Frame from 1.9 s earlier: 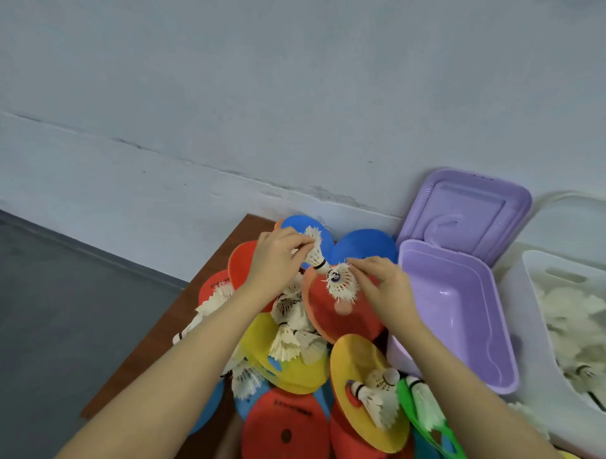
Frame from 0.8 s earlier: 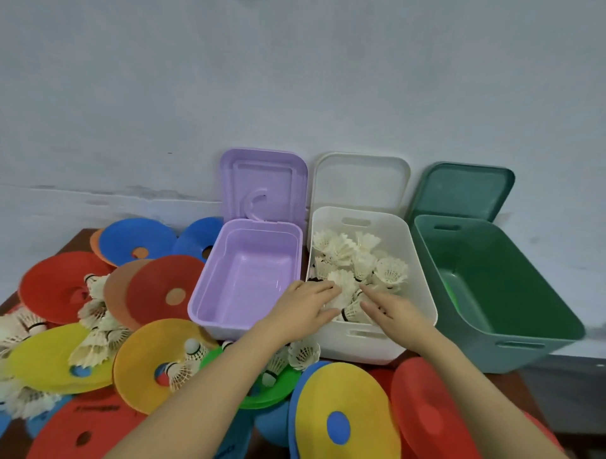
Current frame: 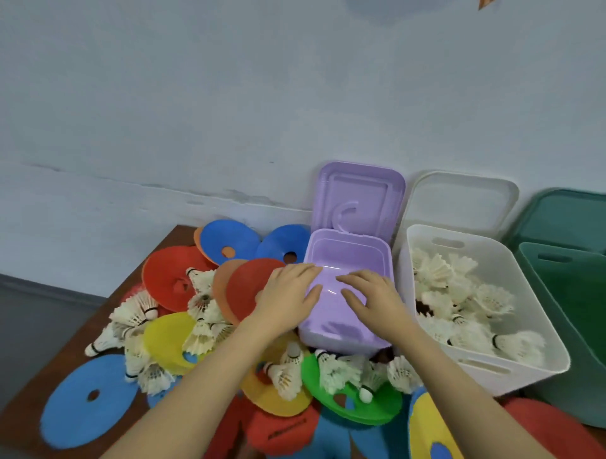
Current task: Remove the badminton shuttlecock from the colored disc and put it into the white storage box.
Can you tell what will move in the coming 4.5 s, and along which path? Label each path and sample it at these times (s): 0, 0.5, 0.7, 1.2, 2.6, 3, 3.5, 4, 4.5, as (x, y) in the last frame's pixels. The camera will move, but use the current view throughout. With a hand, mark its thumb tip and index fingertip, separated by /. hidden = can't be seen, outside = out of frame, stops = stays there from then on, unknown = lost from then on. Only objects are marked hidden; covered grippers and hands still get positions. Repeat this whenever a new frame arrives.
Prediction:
white shuttlecock: (202, 308) (202, 308) (202, 308) (191, 301) (262, 261) (416, 280) (450, 303) hidden hidden
white shuttlecock: (206, 283) (206, 283) (206, 283) (201, 280) (288, 243) (443, 260) hidden hidden hidden
left hand: (320, 284)/(322, 264) (185, 289)/(192, 278) (189, 295)/(194, 283) (184, 290)/(188, 293) (263, 232)/(269, 227) (416, 248)/(416, 245) (449, 304)/(433, 295) (390, 279)/(386, 257) (225, 289)/(229, 275)
right hand: (342, 288)/(335, 280) (207, 285)/(206, 276) (195, 277)/(198, 264) (197, 282)/(205, 265) (282, 257)/(294, 234) (430, 273)/(446, 241) (467, 314)/(465, 286) (415, 287)/(412, 266) (242, 295)/(243, 286)

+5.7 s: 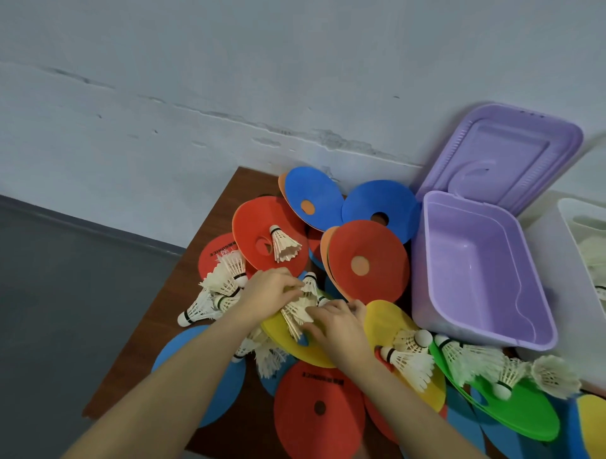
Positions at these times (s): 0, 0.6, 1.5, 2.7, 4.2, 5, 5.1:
white shuttlecock: (310, 287) (305, 257) outside outside hidden hidden hidden
white shuttlecock: (296, 314) (308, 292) outside hidden hidden hidden hidden
white shuttlecock: hidden hidden hidden hidden (197, 316) (181, 315) (183, 304)
left hand: (303, 290)/(305, 281) (299, 246)/(300, 241) outside outside (250, 344)/(241, 333) (171, 323)/(160, 312) (170, 312)/(162, 299)
right hand: (306, 325)/(314, 331) (324, 292)/(322, 282) outside outside (261, 364)/(261, 342) (227, 319)/(235, 290) (223, 316)/(236, 286)

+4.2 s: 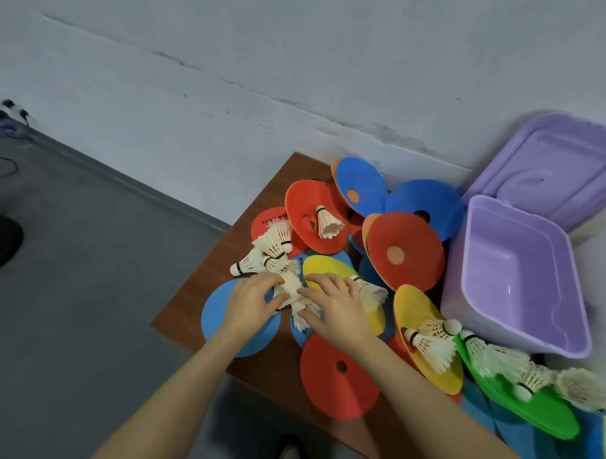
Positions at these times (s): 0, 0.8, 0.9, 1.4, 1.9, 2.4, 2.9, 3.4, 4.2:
white shuttlecock: (251, 262) (238, 260) (240, 253) (257, 245) (254, 229) (457, 230) outside outside hidden
white shuttlecock: (279, 265) (279, 265) (275, 265) (270, 265) (279, 242) (490, 256) outside outside hidden
left hand: (291, 294)/(283, 285) (231, 263)/(223, 253) (231, 255)/(225, 244) (254, 249)/(250, 226) (257, 230)/(251, 198) (480, 244)/(472, 198) outside outside (528, 286)/(504, 253)
right hand: (298, 311)/(299, 295) (276, 269)/(284, 248) (271, 268)/(284, 247) (274, 260)/(277, 250) (281, 241)/(286, 232) (504, 263)/(501, 243) outside outside (582, 294)/(547, 272)

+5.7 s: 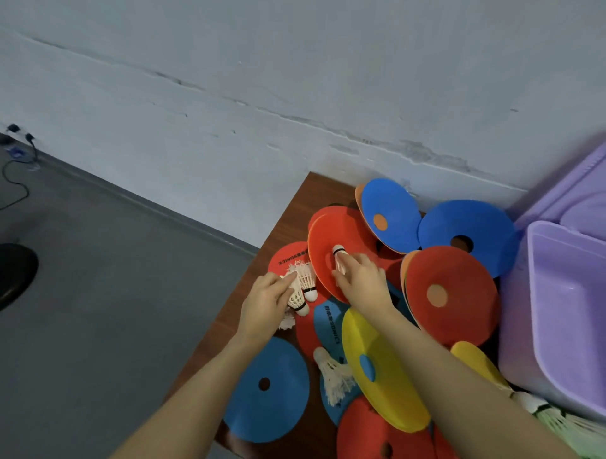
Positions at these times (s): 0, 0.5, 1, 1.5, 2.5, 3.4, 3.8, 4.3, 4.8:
white shuttlecock: (294, 295) (352, 265) outside outside hidden hidden hidden hidden hidden
white shuttlecock: (342, 260) (403, 246) outside outside hidden hidden hidden hidden hidden
white shuttlecock: (286, 320) (286, 320) (286, 320) (286, 320) (286, 320) (286, 320) (284, 304) (275, 291) (307, 259)
white shuttlecock: (307, 281) (307, 281) (307, 281) (307, 281) (307, 281) (307, 281) (307, 281) (297, 281) (342, 266)
left hand: (291, 289)/(295, 270) (349, 264)/(350, 240) outside outside outside (294, 320)/(285, 299) (295, 311)/(282, 282) (280, 295)/(266, 269) (313, 269)/(299, 235)
right hand: (336, 269)/(339, 254) (404, 268)/(399, 243) outside outside outside (337, 315)/(329, 291) (293, 271)/(290, 256) (295, 275)/(294, 276) (349, 261)/(345, 241)

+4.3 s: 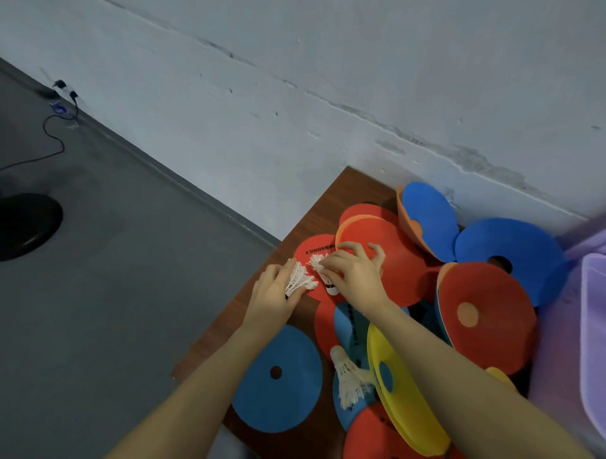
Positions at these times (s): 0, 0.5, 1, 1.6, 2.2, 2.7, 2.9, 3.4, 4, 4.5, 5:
white shuttlecock: (299, 279) (348, 250) outside outside hidden hidden hidden hidden hidden hidden hidden
white shuttlecock: (325, 274) (386, 264) outside outside hidden hidden hidden hidden hidden hidden hidden
white shuttlecock: (544, 443) (544, 443) (544, 443) (544, 443) (544, 443) (544, 443) (544, 443) (544, 443) (543, 454) outside outside
left hand: (305, 284)/(294, 256) (355, 260)/(342, 223) outside outside outside outside outside outside/(575, 442) outside/(570, 457) outside outside
right hand: (323, 267)/(322, 268) (394, 259)/(392, 237) outside outside outside outside outside outside outside outside outside

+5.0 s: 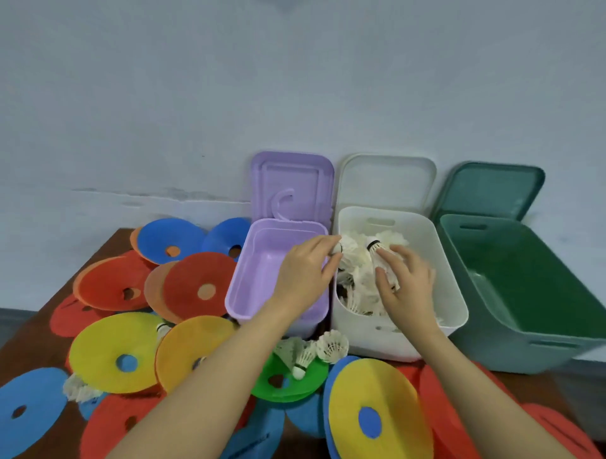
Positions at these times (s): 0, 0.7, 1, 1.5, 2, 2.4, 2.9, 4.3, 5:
white shuttlecock: (304, 359) (304, 359) (304, 359) (304, 359) (304, 359) (304, 359) (309, 356) (276, 368) (263, 350)
white shuttlecock: (332, 346) (332, 346) (332, 346) (332, 346) (332, 346) (332, 346) (325, 357) (299, 370) (287, 364)
left hand: (339, 252)/(338, 241) (407, 303)/(406, 280) (386, 297)/(385, 268) (298, 324)/(299, 302) (305, 359)/(303, 335) (305, 364)/(299, 333) (308, 360)/(305, 344) (278, 360)/(277, 358) (260, 348)/(264, 341)
right hand: (380, 268)/(378, 252) (419, 291)/(419, 279) (417, 292)/(420, 278) (348, 312)/(348, 286) (326, 359)/(340, 340) (327, 362)/(342, 345) (327, 362)/(333, 352) (296, 378)/(300, 345) (286, 370)/(284, 347)

